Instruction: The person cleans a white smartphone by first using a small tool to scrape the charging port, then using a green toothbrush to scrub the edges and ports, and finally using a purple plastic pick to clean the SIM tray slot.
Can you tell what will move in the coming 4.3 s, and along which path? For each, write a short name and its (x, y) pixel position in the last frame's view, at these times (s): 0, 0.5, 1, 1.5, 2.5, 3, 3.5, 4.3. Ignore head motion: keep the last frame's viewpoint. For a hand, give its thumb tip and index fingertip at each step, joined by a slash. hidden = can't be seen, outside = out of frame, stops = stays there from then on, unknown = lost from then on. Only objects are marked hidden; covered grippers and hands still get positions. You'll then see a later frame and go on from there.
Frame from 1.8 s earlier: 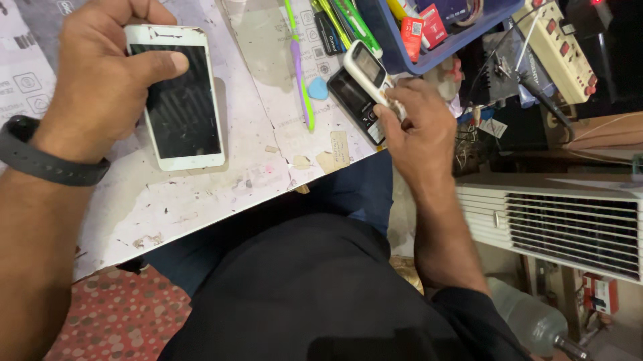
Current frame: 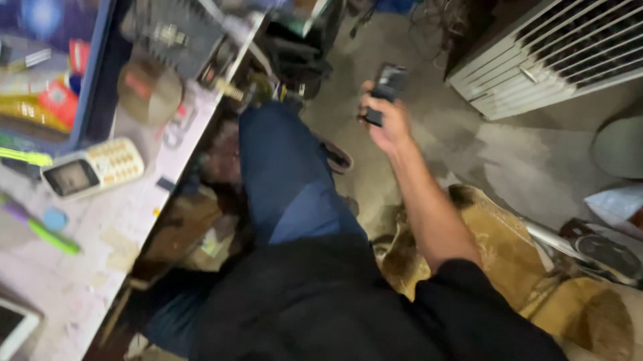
white smartphone: hidden hidden hidden outside (0, 252) outside outside outside
white keypad phone: (92, 169) (92, 169) (92, 169) (92, 169) (77, 176) (80, 190) (23, 194) (23, 194)
right hand: (366, 97)/(362, 78) outside outside (377, 81)/(382, 80) (133, 164)/(137, 149) (151, 144)/(146, 122) (156, 129)/(140, 120) (141, 150)/(123, 143)

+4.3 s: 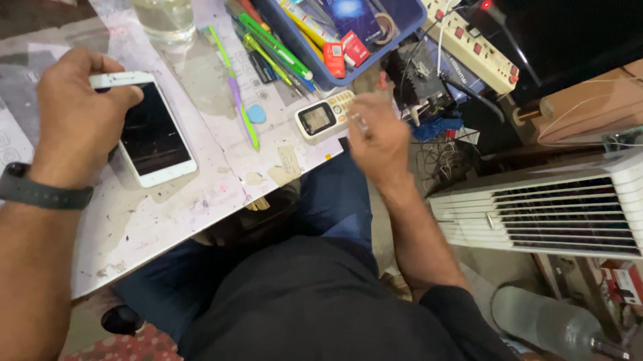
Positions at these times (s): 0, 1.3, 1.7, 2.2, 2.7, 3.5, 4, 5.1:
white smartphone: (149, 128) (159, 131) stops
green utility knife: (277, 48) (266, 28) (279, 16) (296, 118) (272, 93) (274, 107) (273, 94) (267, 119)
left hand: (133, 91)/(120, 78) (147, 96)/(135, 78) (156, 101)/(137, 79) (164, 104)/(149, 80) (163, 104)/(149, 81) (165, 106)/(150, 84) (166, 102)/(153, 80) (162, 107)/(150, 85)
right hand: (354, 116)/(354, 104) (296, 59)/(292, 49) (291, 33)/(283, 1) (301, 129)/(289, 102) (275, 117)/(266, 91) (279, 84)/(279, 62) (277, 109)/(277, 84) (280, 131)/(263, 115)

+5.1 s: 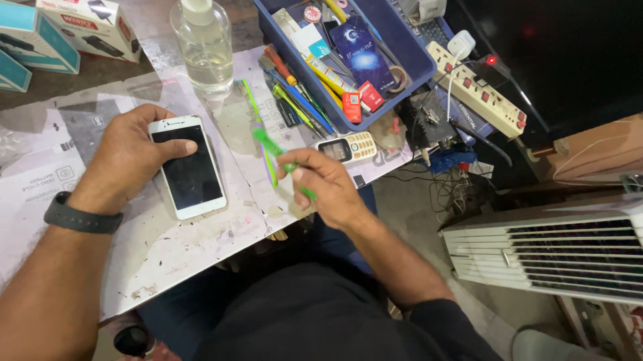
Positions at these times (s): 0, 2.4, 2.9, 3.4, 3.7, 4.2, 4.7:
white smartphone: (189, 167) hidden hidden hidden (190, 185) stops
green utility knife: (284, 162) (318, 153) stops
ejector pin on orange ribbon: hidden hidden (379, 206) (437, 216) (420, 197) (336, 210) (214, 245)
slim metal tool with white end: hidden hidden (423, 221) (400, 212) (385, 206) (358, 195) (234, 164)
right hand: (295, 174)/(281, 159) (287, 222)/(285, 205) (416, 223)/(406, 221) (439, 228)/(425, 221) (411, 216)/(395, 210) (364, 210)/(346, 206) (241, 155)/(239, 142)

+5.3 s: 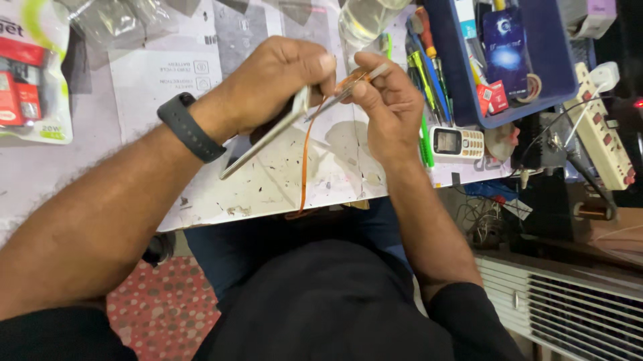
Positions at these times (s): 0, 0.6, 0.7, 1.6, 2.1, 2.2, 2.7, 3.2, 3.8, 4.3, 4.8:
white smartphone: (267, 133) (268, 138) (267, 138) (267, 131) (275, 114) (275, 115) (278, 110) (274, 111) (276, 112) (276, 106) (275, 106)
ejector pin on orange ribbon: (305, 155) (304, 180) (303, 183) (335, 176) (308, 166) (303, 166) (340, 162) (340, 164) (342, 166) (332, 169) (331, 168)
slim metal tool with white end: (347, 91) (347, 88) (344, 89) (353, 87) (340, 95) (339, 99) (334, 80) (339, 94) (338, 104) (332, 115) (329, 111)
left hand: (327, 59)/(327, 91) (338, 94)/(329, 104) (336, 93)/(331, 104) (321, 73)/(320, 85) (281, 6)/(298, 64) (284, 8)/(293, 65) (275, 6)/(291, 51) (276, 9)/(288, 51) (282, 7)/(282, 48) (286, 10)/(265, 48) (284, 3)/(263, 43)
right hand: (358, 87)/(359, 58) (352, 83)/(351, 70) (350, 86)/(350, 74) (353, 79)/(349, 73) (333, 95)/(333, 91) (329, 97)/(329, 93) (317, 76)/(320, 67) (322, 87)/(325, 80) (319, 92)/(326, 87) (318, 99)/(323, 93) (314, 96)/(321, 91)

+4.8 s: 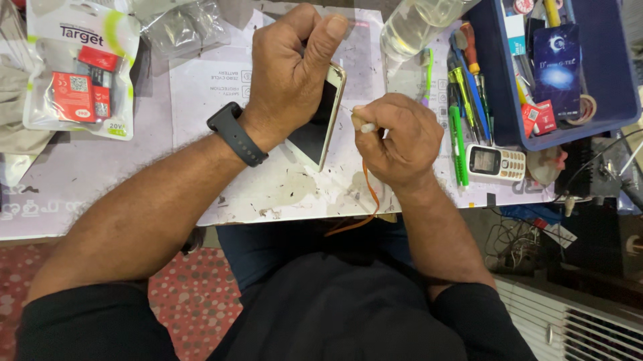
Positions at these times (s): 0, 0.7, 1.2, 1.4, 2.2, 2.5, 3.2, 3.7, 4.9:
white smartphone: (320, 120) (320, 120) (322, 120) (322, 119) (326, 112) (325, 108) (325, 107) (323, 111) (325, 98)
ejector pin on orange ribbon: (369, 185) (368, 184) (367, 184) (367, 183) (346, 172) (339, 172) (336, 173) (333, 175) (351, 174)
slim metal tool with white end: (373, 129) (373, 130) (372, 131) (373, 132) (379, 120) (379, 120) (375, 126) (370, 130) (372, 101)
left hand: (342, 26)/(315, 60) (341, 28)/(318, 61) (344, 32)/(317, 65) (346, 34)/(314, 63) (348, 28)/(313, 54) (352, 29)/(313, 47) (359, 45)/(318, 56) (356, 46)/(316, 60) (338, 128)/(320, 19)
right hand: (359, 113)/(367, 110) (358, 119)/(366, 111) (356, 117)/(364, 112) (356, 118)/(364, 112) (353, 107)/(362, 104) (358, 109)/(360, 103) (358, 112)/(360, 107) (357, 116)/(359, 109) (359, 91)/(362, 85)

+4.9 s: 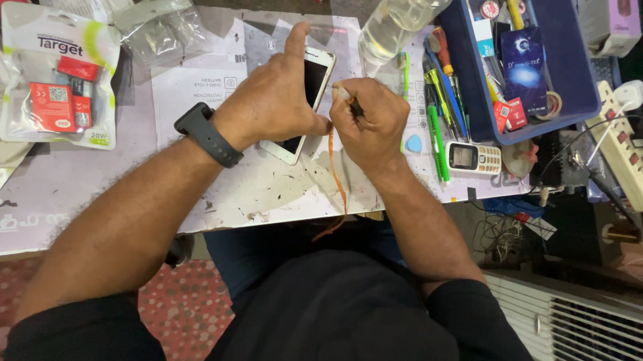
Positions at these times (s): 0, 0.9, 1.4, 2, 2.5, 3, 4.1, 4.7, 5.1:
white smartphone: (306, 100) (316, 79) (316, 77) (321, 75) stops
ejector pin on orange ribbon: (335, 172) (324, 171) stops
left hand: (320, 129)/(298, 25) (325, 99)/outside (326, 101)/(318, 3) (323, 99)/outside (326, 99)/outside (325, 97)/outside (329, 97)/(311, 2) (328, 96)/(313, 1) (326, 96)/outside

